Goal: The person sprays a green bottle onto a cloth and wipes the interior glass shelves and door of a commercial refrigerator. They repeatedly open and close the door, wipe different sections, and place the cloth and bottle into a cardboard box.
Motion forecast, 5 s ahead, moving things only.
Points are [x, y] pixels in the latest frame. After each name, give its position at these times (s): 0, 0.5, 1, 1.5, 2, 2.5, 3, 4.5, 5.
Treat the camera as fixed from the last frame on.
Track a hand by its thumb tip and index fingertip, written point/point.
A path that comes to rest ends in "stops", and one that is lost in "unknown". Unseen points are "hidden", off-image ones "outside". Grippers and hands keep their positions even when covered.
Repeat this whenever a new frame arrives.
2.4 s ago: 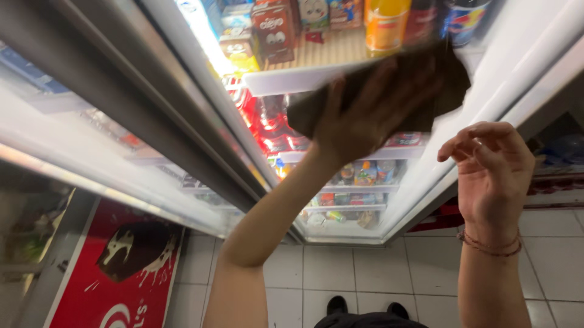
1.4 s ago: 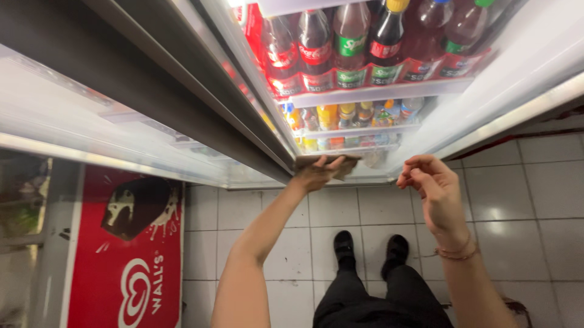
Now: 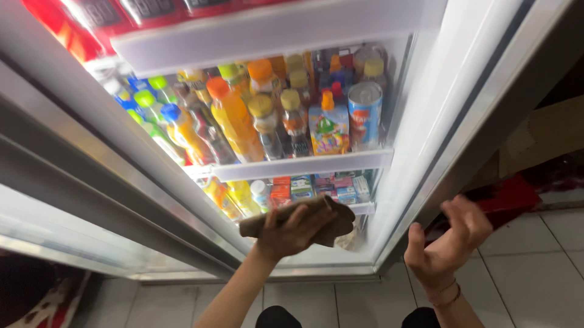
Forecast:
folded brown cloth: [301, 221] [396, 127] [386, 114] [365, 230] [307, 253] [262, 204] [293, 280] [367, 272] [391, 273]
left hand: [321, 227]/[333, 211] [423, 155]/[427, 125] [422, 131]/[434, 104] [374, 230]/[396, 230] [327, 248]/[348, 248] [285, 220]/[272, 204] [302, 291]/[314, 284] [373, 283]/[389, 280] [397, 281]/[415, 273]
right hand: [417, 223]/[445, 204] [425, 240]/[462, 207] [465, 258]/[480, 229] [450, 263]/[456, 243] [394, 269]/[396, 249] [367, 288]/[364, 270] [389, 319]/[384, 302] outside/[411, 322] outside/[409, 315]

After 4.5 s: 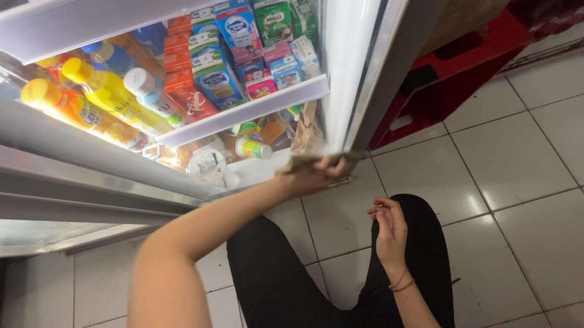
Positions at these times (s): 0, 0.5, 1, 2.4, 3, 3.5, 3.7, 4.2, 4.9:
folded brown cloth: [321, 163] [347, 156] [303, 171] [254, 206] [296, 143] [324, 173] [341, 157] [512, 111] hidden
left hand: [330, 174]/[346, 165] [356, 163]/[374, 148] [307, 167]/[321, 157] [237, 211]/[247, 202] [313, 163]/[301, 141] [329, 188]/[329, 179] [350, 166]/[359, 150] [505, 94]/[468, 88] unknown
right hand: [381, 211]/[375, 201] [380, 205]/[372, 194] [360, 209]/[352, 200] [303, 235]/[295, 232] [400, 198]/[393, 190] [415, 202]/[404, 196] [434, 188]/[423, 182] outside unknown

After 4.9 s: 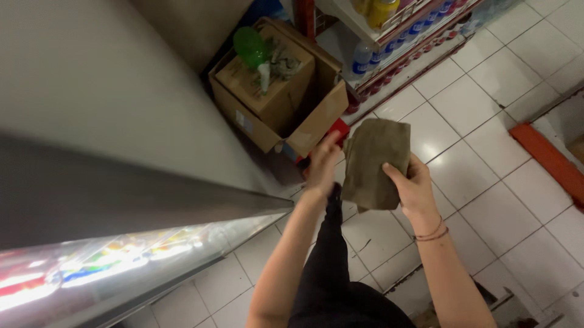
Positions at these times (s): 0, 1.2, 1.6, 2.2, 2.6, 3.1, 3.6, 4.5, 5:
folded brown cloth: [376, 165] [362, 80] [314, 72] [308, 58] [308, 58] hidden hidden hidden hidden
green checked cloth: [284, 62] [326, 84] [336, 88] [343, 71] [310, 150] [86, 142] hidden outside outside
left hand: [335, 147]/[336, 133] [327, 108]/[322, 107] [337, 123]/[337, 115] [355, 103]/[332, 92] [310, 163]/[287, 159] [167, 168]/[99, 148] unknown
right hand: [385, 165]/[385, 152] [368, 71]/[360, 66] [328, 63]/[329, 53] [350, 74]/[337, 73] [317, 125]/[308, 129] [311, 141]/[297, 130] [293, 187]/[285, 139] unknown

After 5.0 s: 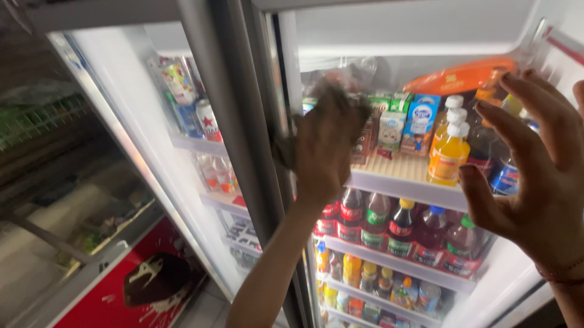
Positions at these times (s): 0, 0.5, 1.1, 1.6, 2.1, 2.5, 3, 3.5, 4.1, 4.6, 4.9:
green checked cloth: [327, 123] [340, 117] [490, 142] [509, 265] outside [460, 210] [381, 249] [364, 313] [364, 311] [420, 290] outside
left hand: [343, 150]/[346, 124] [367, 140]/[372, 118] [522, 175]/[557, 154] [532, 273]/[573, 273] outside [477, 244]/[496, 238] [380, 252]/[404, 246] [377, 323]/[402, 324] [377, 319]/[403, 325] [434, 304]/[452, 300] outside
right hand: [464, 158]/[486, 106] [469, 217]/[483, 185] outside outside outside outside outside/[477, 320] outside/[447, 327] outside outside outside

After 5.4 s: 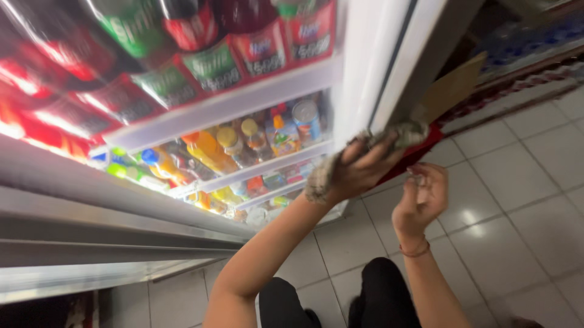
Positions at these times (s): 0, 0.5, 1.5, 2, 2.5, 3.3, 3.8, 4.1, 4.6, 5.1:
green checked cloth: [365, 157] [286, 175] [257, 237] [270, 236] [286, 222] [313, 222] [353, 205] [335, 223] [319, 221] [261, 217]
left hand: [381, 164]/[398, 147] [300, 163]/[309, 156] [267, 226]/[286, 224] [284, 236]/[292, 230] [302, 219]/[312, 213] [325, 225]/[333, 219] [361, 211]/[369, 204] [335, 231]/[341, 225] [331, 224]/[338, 217] [271, 220]/[276, 213]
right hand: [413, 178]/[414, 169] [359, 197]/[362, 188] [335, 224]/[335, 208] [332, 239]/[331, 226] [342, 247]/[341, 236] [363, 247]/[363, 237] [366, 253]/[365, 243] [373, 258]/[372, 247] [344, 257]/[341, 246] [331, 257]/[327, 248]

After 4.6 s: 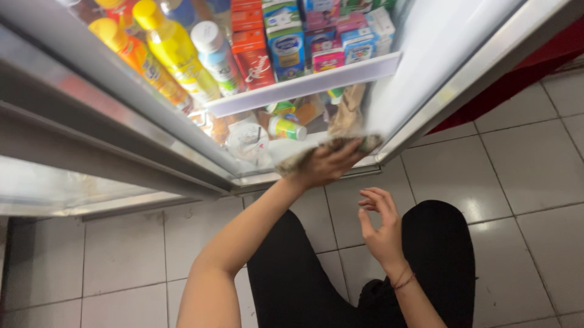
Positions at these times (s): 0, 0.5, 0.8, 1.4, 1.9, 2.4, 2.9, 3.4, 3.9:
green checked cloth: [328, 153] [236, 116] [263, 168] [232, 142] [273, 167] [314, 179] [420, 123] [430, 145] hidden
left hand: [347, 161]/[360, 150] [253, 128]/[263, 112] [271, 170]/[285, 160] [254, 147]/[258, 136] [289, 171]/[300, 159] [324, 184]/[332, 178] [439, 137]/[456, 124] [410, 171]/[433, 157] unknown
right hand: [362, 209]/[360, 193] [340, 207]/[336, 193] [306, 216]/[301, 201] [305, 229]/[299, 215] [324, 229]/[318, 214] [364, 225]/[360, 212] [400, 209]/[398, 195] [488, 167]/[490, 148] unknown

